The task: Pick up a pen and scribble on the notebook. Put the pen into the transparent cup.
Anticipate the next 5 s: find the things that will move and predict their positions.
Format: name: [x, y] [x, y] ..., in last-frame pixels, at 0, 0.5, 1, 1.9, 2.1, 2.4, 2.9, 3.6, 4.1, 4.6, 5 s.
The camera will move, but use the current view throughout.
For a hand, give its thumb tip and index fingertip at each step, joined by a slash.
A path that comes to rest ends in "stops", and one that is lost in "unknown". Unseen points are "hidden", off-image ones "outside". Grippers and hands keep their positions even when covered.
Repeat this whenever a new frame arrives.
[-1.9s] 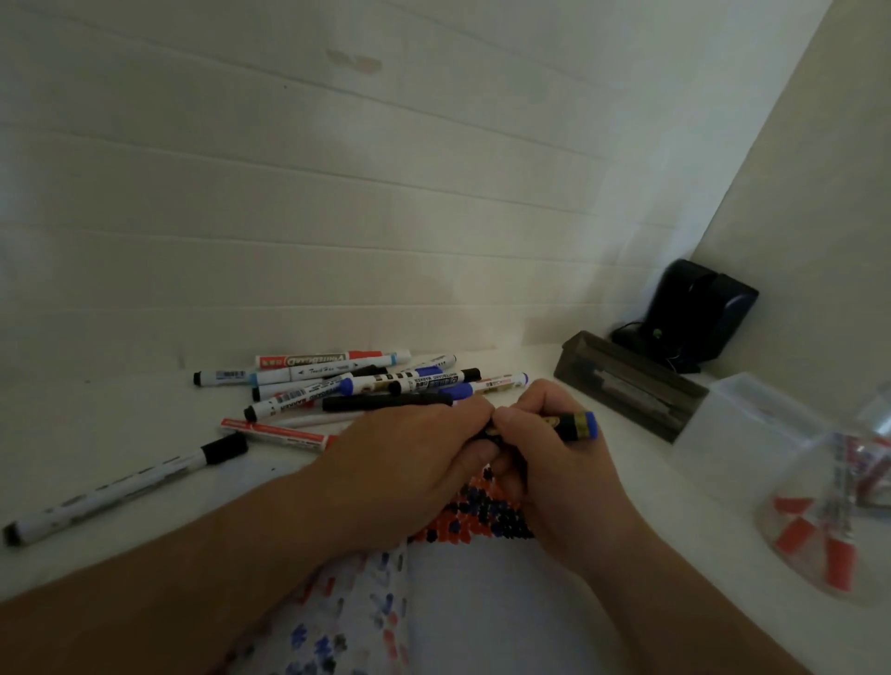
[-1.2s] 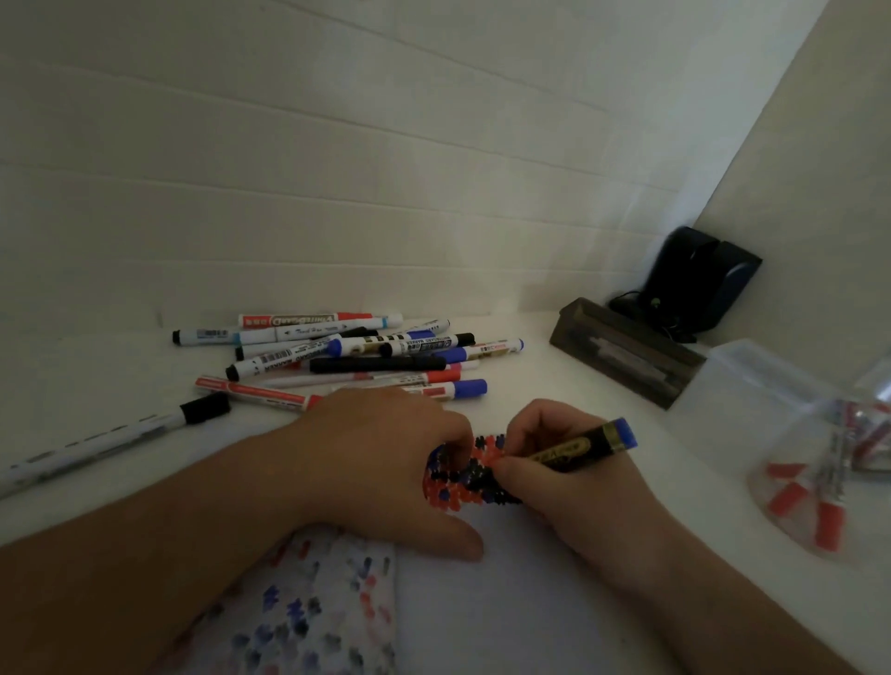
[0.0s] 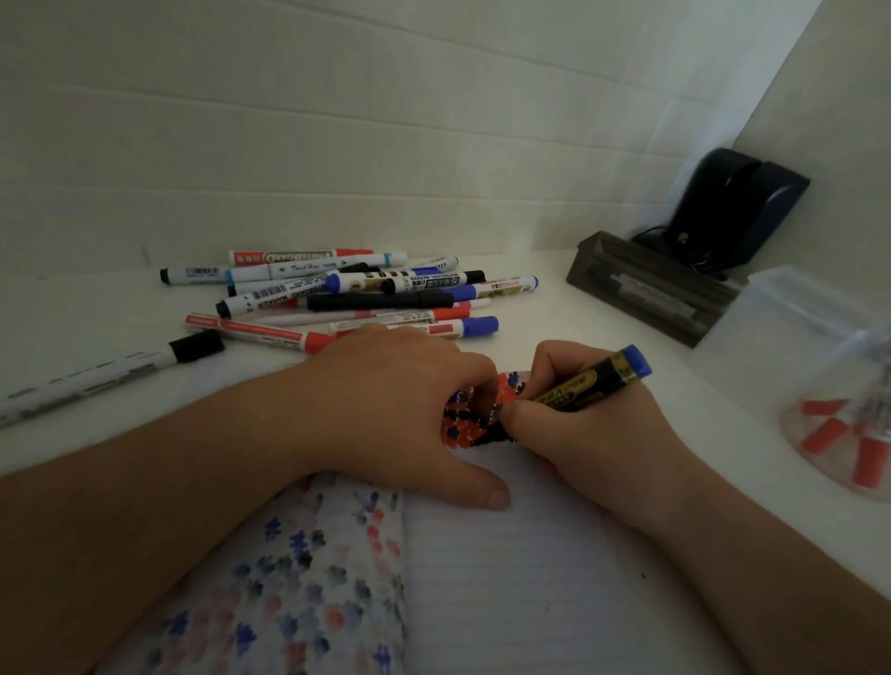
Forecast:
black and gold marker with blue cap: [567, 395] [568, 396] [597, 371] [531, 349] [520, 351] [514, 366] [532, 360] [689, 351] [817, 344] stops
white and gold marker with blue cap: [432, 328] [432, 328] [432, 328] [432, 328] [432, 328] [432, 328] [432, 328] [432, 328] [432, 328] [579, 345] [551, 351]
left hand: [527, 496]/[497, 406] [528, 496]/[498, 406] [526, 496]/[525, 374] [516, 419]/[519, 327] [486, 399]/[502, 345] [501, 391]/[508, 367] [522, 367]/[574, 308] [505, 379]/[532, 377] [476, 429]/[500, 444] [545, 386]/[534, 316] [519, 366]/[514, 364]
right hand: [498, 412]/[522, 416] [499, 412]/[526, 414] [516, 372]/[546, 380] [548, 332]/[519, 321] [541, 349]/[534, 340] [497, 375]/[509, 350] [553, 357]/[576, 348] [866, 300]/outside [459, 348]/[465, 325] [513, 348]/[506, 341] [502, 341]/[531, 349]

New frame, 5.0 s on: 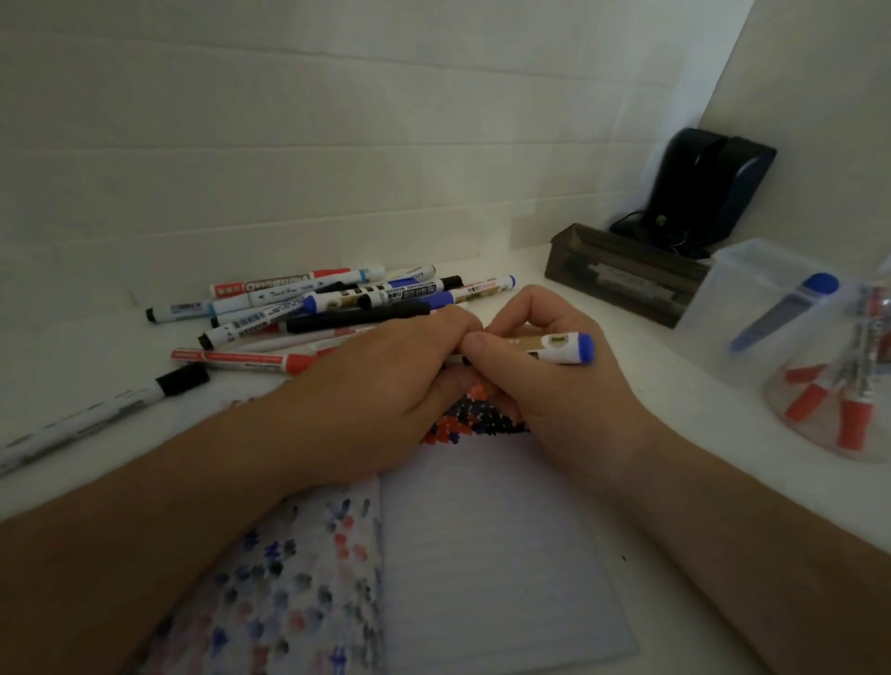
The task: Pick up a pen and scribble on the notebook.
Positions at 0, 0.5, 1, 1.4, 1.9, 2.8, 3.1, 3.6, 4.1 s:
white and gold marker with blue cap: [512, 349] [513, 362] [591, 345] [544, 382] [540, 387] [543, 385] [543, 382] [542, 346] [488, 364]
left hand: [482, 367]/[480, 366] [489, 380]/[485, 379] [481, 484]/[464, 375] [488, 483]/[483, 399] [488, 482]/[487, 401] [488, 483]/[486, 400] [490, 484]/[495, 373] [487, 473]/[485, 343] [489, 437]/[467, 376]
right hand: [466, 344]/[493, 349] [471, 354]/[507, 364] [524, 352]/[528, 364] [476, 409]/[500, 413] [473, 416]/[499, 415] [478, 413]/[501, 413] [478, 403]/[505, 405] [529, 348]/[501, 343] [492, 355]/[458, 347]

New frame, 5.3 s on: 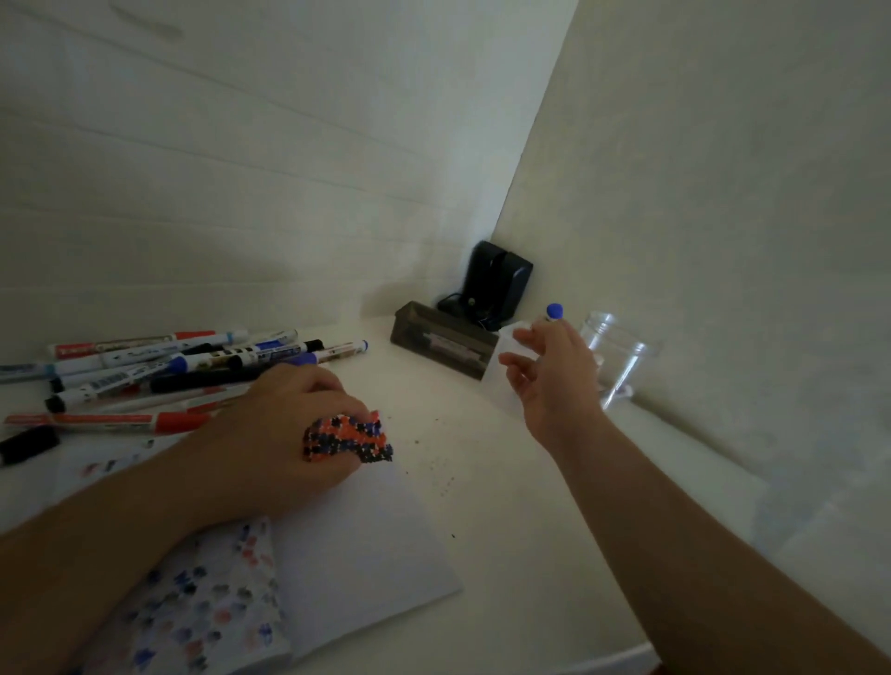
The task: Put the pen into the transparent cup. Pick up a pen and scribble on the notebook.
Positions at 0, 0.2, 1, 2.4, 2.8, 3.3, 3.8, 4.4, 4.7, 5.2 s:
white and gold marker with blue cap: [551, 348] [545, 351] [520, 362] stops
red and white marker: [223, 395] [223, 395] [294, 361] [408, 402] [417, 409] [409, 412] [410, 415] [405, 419] [408, 414] [416, 396]
left hand: [362, 457]/[377, 423] [364, 464]/[382, 435] [351, 437]/[332, 446] [387, 459]/[359, 422] [374, 504]/[353, 444] [374, 499]/[361, 439] [373, 504]/[364, 437] [375, 499]/[364, 436] [375, 500]/[366, 434] [367, 480]/[360, 397]
right hand: [529, 334]/[531, 318] [500, 336]/[534, 300] [309, 369]/[317, 372] [368, 411]/[386, 408] [359, 440]/[374, 436] [359, 441]/[377, 443] [357, 446]/[377, 446] [354, 448]/[373, 448] [359, 440]/[377, 441] [370, 405]/[385, 401]

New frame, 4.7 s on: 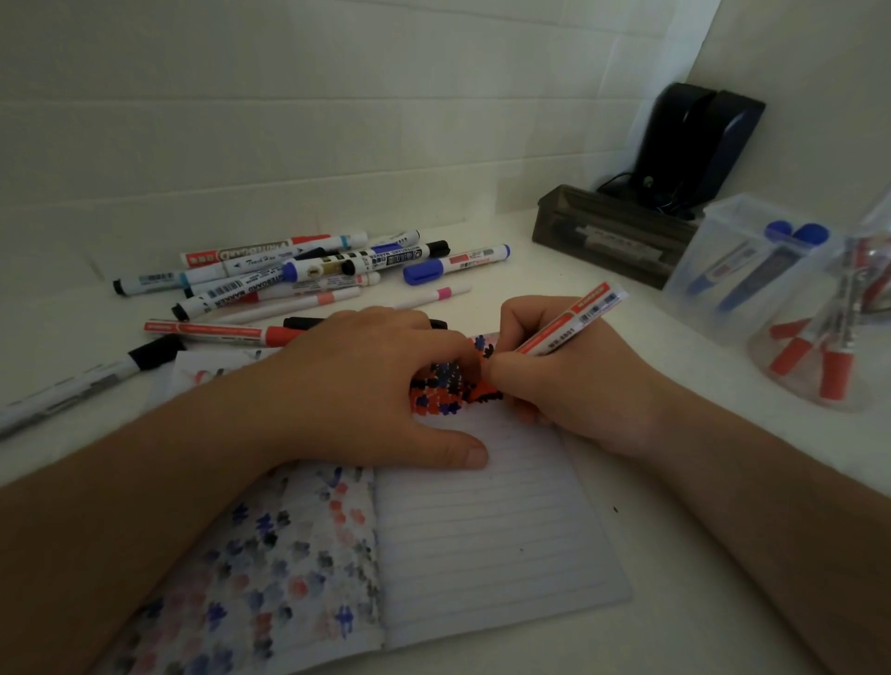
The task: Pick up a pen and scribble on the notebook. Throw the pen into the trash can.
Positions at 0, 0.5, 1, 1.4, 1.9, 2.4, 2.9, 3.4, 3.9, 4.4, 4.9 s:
red and white marker: [551, 338] [563, 309] [519, 318] [506, 307] [477, 333] [503, 353] outside outside hidden hidden hidden
all-black marker: [312, 323] [312, 323] [312, 323] [312, 323] [312, 323] hidden hidden hidden hidden hidden [387, 332]
left hand: [502, 453]/[494, 360] [492, 424]/[483, 310] [483, 372]/[480, 304] [475, 358]/[462, 294] [466, 378]/[446, 339] [498, 379]/[515, 354] outside outside outside [484, 330]/[497, 322] [392, 308]/[385, 321]
right hand: [484, 367]/[507, 371] [495, 321]/[517, 316] [483, 328]/[474, 315] [498, 307]/[511, 303] [466, 345]/[475, 331] [509, 373]/[516, 358] outside outside outside [567, 370]/[550, 352] [399, 323]/[400, 305]

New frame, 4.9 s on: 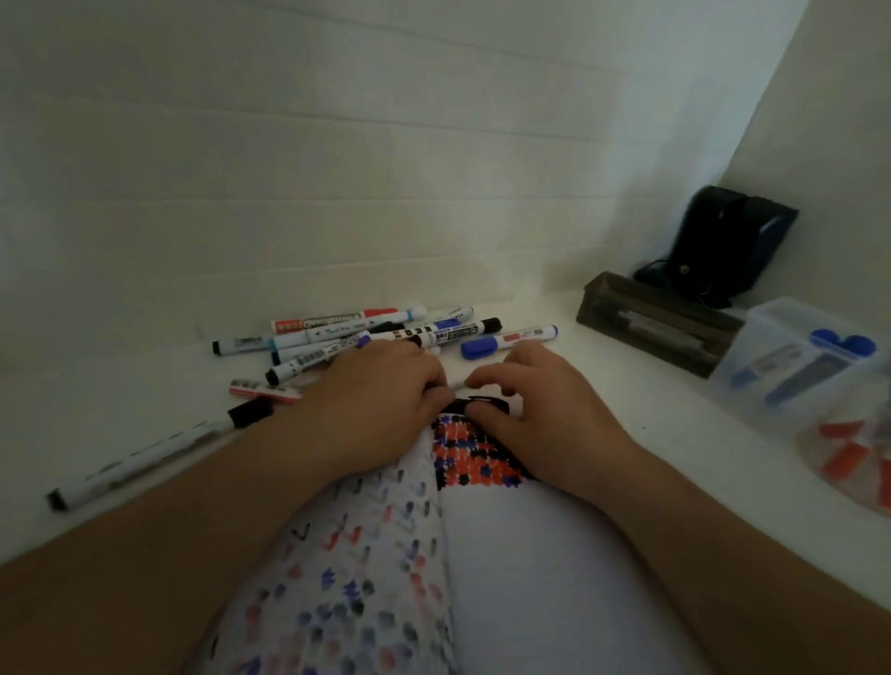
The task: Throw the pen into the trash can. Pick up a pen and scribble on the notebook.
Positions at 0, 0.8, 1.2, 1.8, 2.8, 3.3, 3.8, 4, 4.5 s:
all-black marker: [452, 406] [574, 377] [571, 374] [633, 451] [609, 459] [614, 458] [616, 456] [637, 444] [608, 427]
left hand: [458, 385]/[447, 394] [540, 393]/[508, 388] [561, 403]/[525, 378] [568, 548]/[541, 449] [562, 546]/[534, 452] [562, 548]/[534, 452] [554, 514]/[538, 445] [481, 423]/[515, 394] [522, 438]/[511, 401]
right hand: [463, 399]/[462, 381] [513, 355]/[514, 365] [538, 338]/[528, 345] [542, 451]/[562, 455] [548, 456]/[568, 468] [553, 454]/[572, 468] [553, 449]/[573, 462] [568, 421]/[589, 422] [616, 406]/[573, 398]

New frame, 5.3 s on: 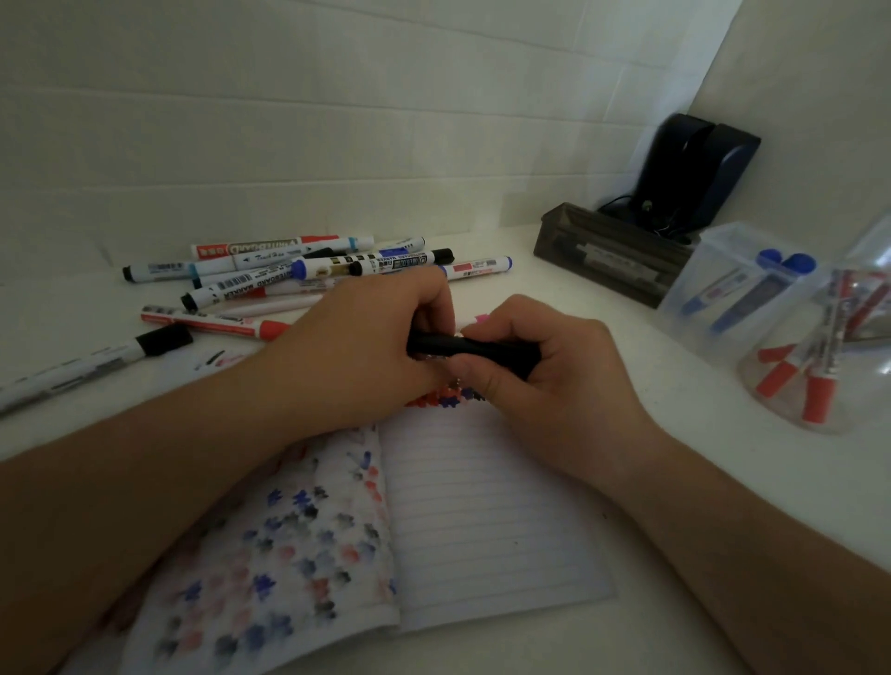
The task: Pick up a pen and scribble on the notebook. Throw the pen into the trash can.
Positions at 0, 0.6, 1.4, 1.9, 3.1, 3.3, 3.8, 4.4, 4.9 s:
all-black marker: [476, 349] [480, 365] outside outside hidden hidden hidden hidden hidden
thin white pen with pink band: [473, 322] [473, 322] [473, 322] [473, 322] [473, 322] [473, 322] [489, 250] [480, 297] [566, 345]
left hand: [458, 369]/[446, 336] [478, 397]/[456, 373] outside outside [416, 331]/[434, 302] [332, 327]/[357, 312] [429, 293]/[432, 246] [448, 302]/[475, 298] [475, 436]/[472, 368]
right hand: [456, 357]/[462, 344] [465, 373]/[473, 363] outside outside [464, 351]/[468, 318] [437, 338]/[427, 299] [505, 235]/[487, 253] [446, 280]/[476, 304] [503, 358]/[509, 370]

